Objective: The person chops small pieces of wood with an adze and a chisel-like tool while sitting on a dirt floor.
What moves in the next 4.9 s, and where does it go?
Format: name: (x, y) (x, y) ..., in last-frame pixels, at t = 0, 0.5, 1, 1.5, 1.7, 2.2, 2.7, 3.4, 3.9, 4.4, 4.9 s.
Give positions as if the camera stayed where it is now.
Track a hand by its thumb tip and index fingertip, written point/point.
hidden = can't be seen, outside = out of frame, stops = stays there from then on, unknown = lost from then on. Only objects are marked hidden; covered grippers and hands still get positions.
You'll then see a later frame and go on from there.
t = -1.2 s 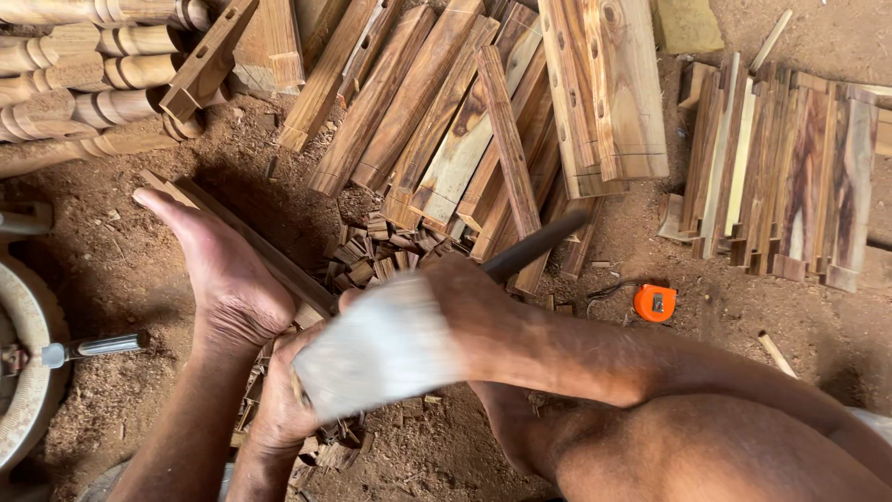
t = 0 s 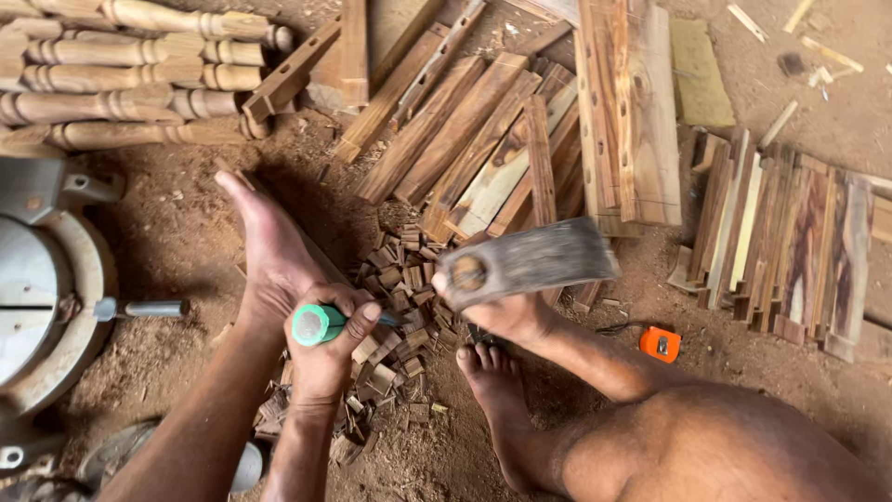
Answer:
steel adze with dark handle: (524, 264) (542, 274) (539, 278) (534, 282) (534, 282) (524, 284) (432, 298) (478, 255) (482, 299) (475, 292) (475, 240)
green-handled chisel: (322, 323) (263, 382) (299, 361) (297, 397) (305, 399) (320, 379) (340, 367) (363, 352) (360, 355) (298, 387) (311, 389)
left hand: (376, 311)/(356, 308) (318, 355)/(289, 363) (339, 370)/(305, 340) (354, 374)/(326, 378) (361, 380)/(333, 383) (371, 373)/(353, 370) (391, 364)/(380, 330) (399, 351)/(393, 333) (399, 362)/(395, 336) (356, 369)/(332, 369) (366, 376)/(342, 374)
right hand: (441, 288)/(452, 276) (448, 287)/(473, 279) (447, 294)/(470, 286) (444, 300)/(469, 292) (445, 299)/(469, 291) (433, 305)/(445, 290) (454, 351)/(456, 335) (450, 234)/(438, 233) (451, 270)/(458, 284) (425, 307)/(434, 292) (422, 307)/(431, 295)

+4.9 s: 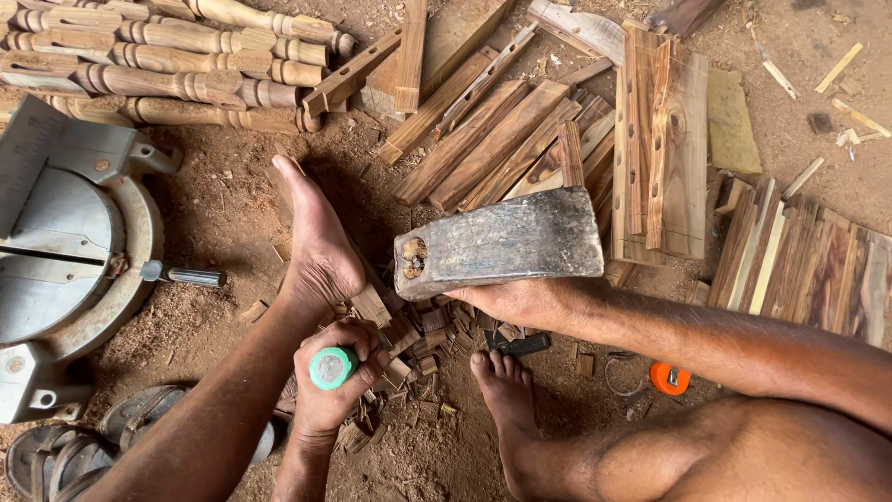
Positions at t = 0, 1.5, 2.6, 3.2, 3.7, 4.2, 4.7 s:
steel adze with dark handle: (502, 244) (457, 299) (458, 271) (485, 283) (501, 276) (515, 301) (476, 328)
green-handled chisel: (334, 367) hidden (338, 369) (369, 356) (391, 346) (378, 341) (366, 337)
left hand: (386, 361)/(365, 356) (406, 344)/(402, 322) (390, 360)/(369, 358) (400, 351)/(394, 326) (414, 343)/(409, 312) (410, 333)/(403, 308) (393, 334)/(400, 323)
right hand: (445, 301)/(454, 291) (425, 322)/(416, 295) (453, 315)/(439, 292) (456, 312)/(457, 291) (451, 296)/(452, 286) (433, 289)/(439, 287) (426, 305)/(445, 292)

